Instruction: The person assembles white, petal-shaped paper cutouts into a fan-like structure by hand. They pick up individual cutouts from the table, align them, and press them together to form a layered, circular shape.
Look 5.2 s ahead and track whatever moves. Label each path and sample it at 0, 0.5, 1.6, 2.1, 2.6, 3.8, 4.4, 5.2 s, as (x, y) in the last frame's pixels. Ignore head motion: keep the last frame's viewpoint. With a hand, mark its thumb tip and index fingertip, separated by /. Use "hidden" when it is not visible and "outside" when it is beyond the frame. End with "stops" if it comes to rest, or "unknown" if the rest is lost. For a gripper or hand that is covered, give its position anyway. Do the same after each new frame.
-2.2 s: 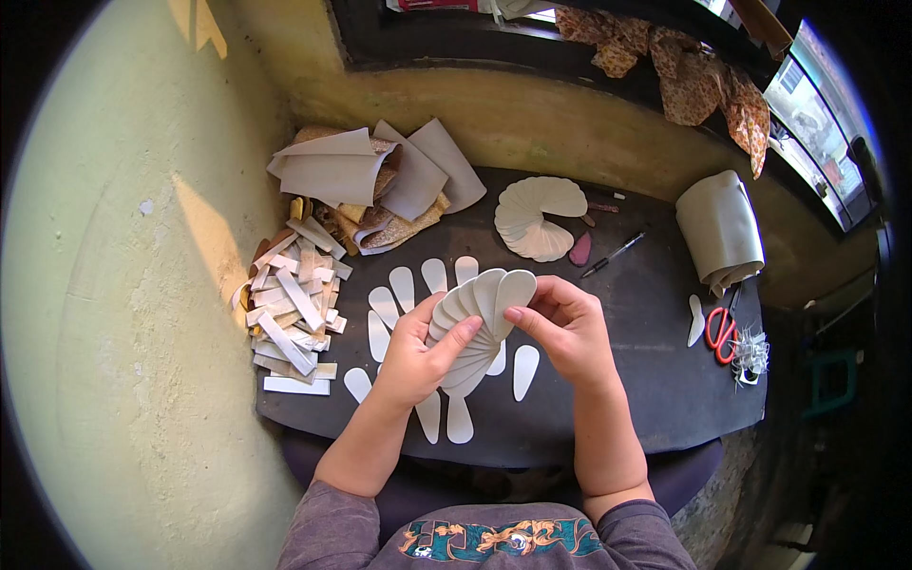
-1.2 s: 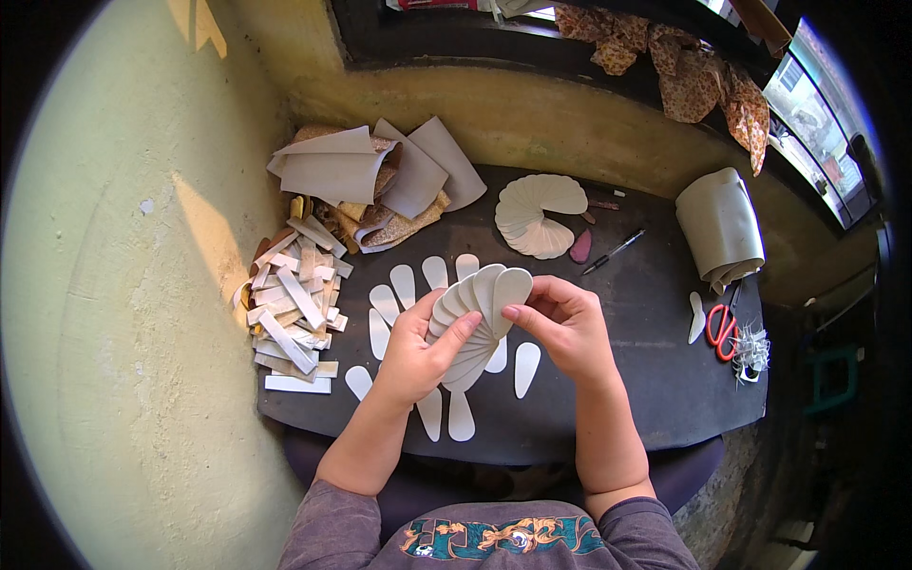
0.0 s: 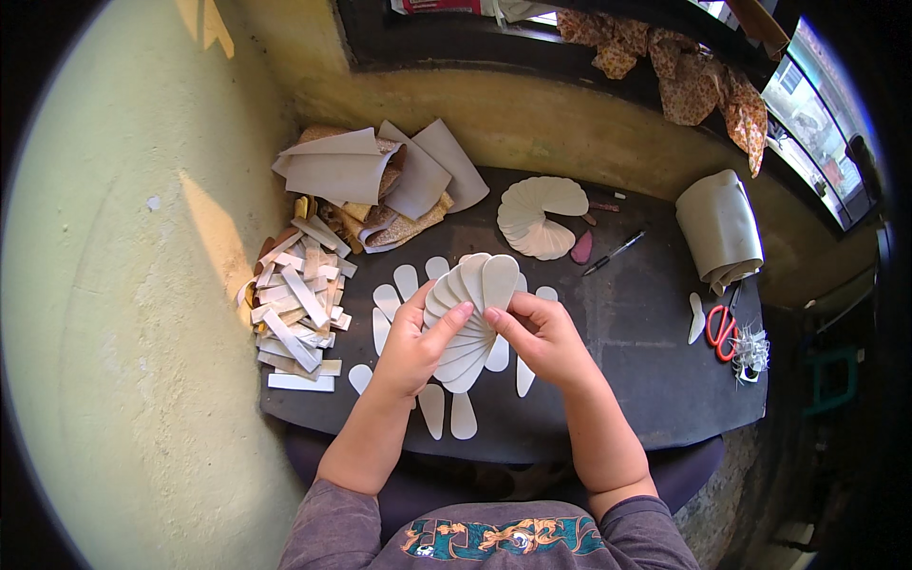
left hand: (465, 304)/(472, 284) (465, 305)/(471, 284) (454, 298)/(459, 282) (459, 303)/(467, 291) (441, 300)/(450, 283) (455, 299)/(463, 284) (455, 304)/(464, 285) (461, 309)/(457, 284)
right hand: (490, 314)/(489, 318) (486, 319)/(489, 318) (493, 314)/(491, 302) (497, 321)/(496, 308) (503, 304)/(500, 297) (485, 314)/(485, 298) stops

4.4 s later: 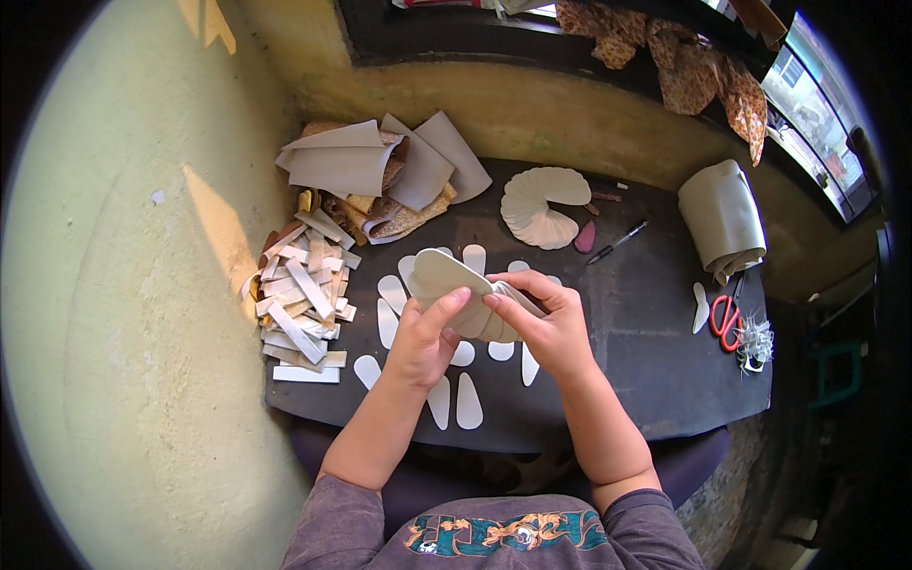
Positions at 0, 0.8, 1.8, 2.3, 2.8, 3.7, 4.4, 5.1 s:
left hand: (460, 292)/(469, 274) (466, 297)/(462, 273) (465, 295)/(460, 273) (466, 293)/(461, 273) (471, 300)/(469, 280) (472, 307)/(468, 284) (478, 313)/(477, 297) (482, 307)/(487, 290)
right hand: (491, 301)/(491, 285) (497, 308)/(491, 281) (506, 328)/(492, 279) (510, 328)/(489, 280) (518, 311)/(508, 280) (505, 324)/(497, 298) (496, 314)/(498, 309) (507, 289)/(501, 282)

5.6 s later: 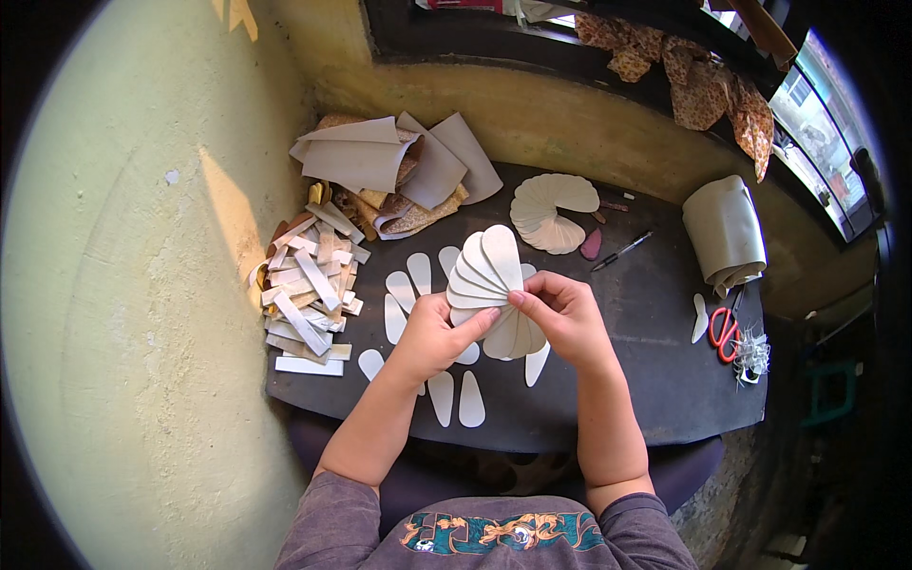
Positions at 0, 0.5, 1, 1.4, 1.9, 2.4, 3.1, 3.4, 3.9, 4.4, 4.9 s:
fan of layered white paper petals: (493, 291) (492, 284) (491, 295) (495, 291) (495, 295) (485, 296) (489, 299) (482, 299) (480, 304) stops
white paper petal cutout: (536, 365) (536, 365) (536, 365) (536, 365) (536, 365) (536, 365) (537, 359) (558, 325) (546, 275) (550, 277) (528, 279)
left hand: (492, 314)/(497, 299) (495, 313)/(498, 293) (488, 309)/(491, 297) (485, 296)/(492, 291) (482, 297)/(488, 280) (494, 309)/(494, 290) (492, 311)/(493, 284) (493, 303)/(494, 284) (496, 309)/(495, 289) (497, 308)/(494, 290) (500, 315)/(498, 291)
right hand: (512, 296)/(514, 299) (512, 295)/(515, 291) (511, 305)/(511, 297) (514, 301)/(515, 296) (513, 304)/(512, 295) (511, 305)/(502, 295) (546, 358)/(545, 325) (573, 316)/(566, 291) (564, 267)/(559, 254) (564, 274)/(560, 254) (540, 275)/(535, 260)

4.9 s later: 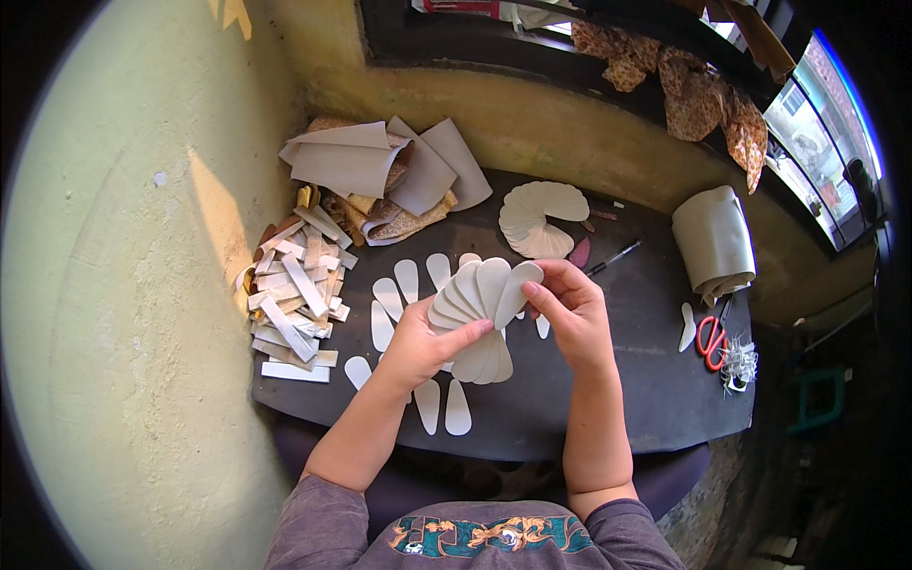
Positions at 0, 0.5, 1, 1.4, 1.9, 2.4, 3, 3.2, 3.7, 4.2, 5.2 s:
white paper petal cutout: (517, 291) (514, 291) (512, 297) (509, 294) (500, 281) (497, 278) (493, 276) (492, 275) (492, 274) (496, 278) hidden
white paper petal cutout: (543, 325) (543, 325) (543, 325) (543, 325) (543, 325) (543, 325) (543, 325) (543, 325) (546, 307) (547, 305) (546, 297)
left hand: (488, 325)/(486, 300) (493, 331)/(487, 302) (495, 334)/(491, 308) (493, 334)/(489, 307) (484, 324)/(482, 301) (471, 314)/(475, 298) (474, 313)/(477, 298) (474, 312)/(477, 296) (473, 313)/(476, 296) (477, 315)/(479, 297) (483, 322)/(487, 303)
right hand: (528, 286)/(524, 270) (525, 289)/(521, 270) (520, 294)/(516, 266) (514, 297)/(513, 259) (494, 314)/(492, 314) (484, 311)/(490, 311) (500, 301)/(494, 303) (546, 300)/(552, 284) (545, 304)/(556, 285) (550, 294)/(553, 263) (536, 292)/(536, 268)

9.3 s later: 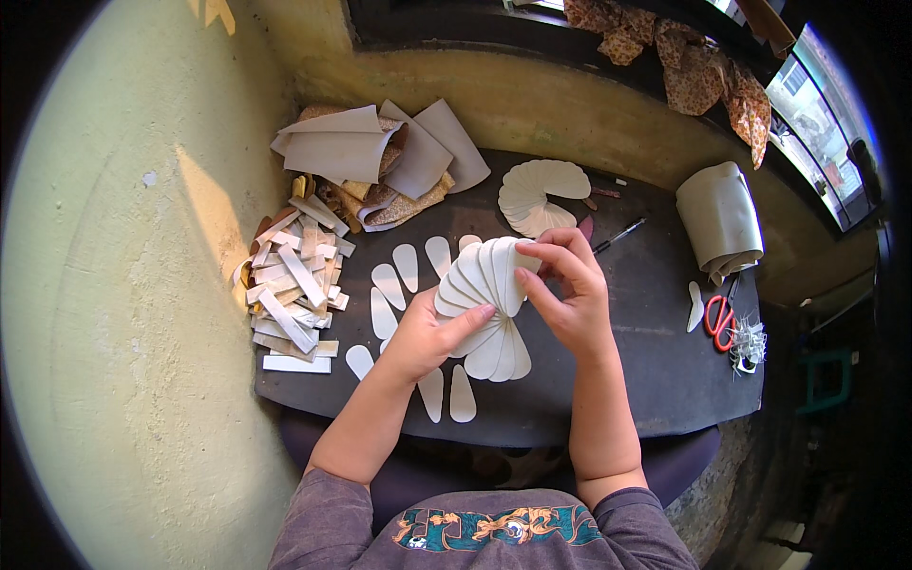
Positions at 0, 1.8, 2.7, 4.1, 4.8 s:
right hand: (523, 277)/(524, 249) (537, 273)/(526, 253) (535, 270)/(525, 251) (530, 289)/(490, 259) (516, 276)/(517, 257)

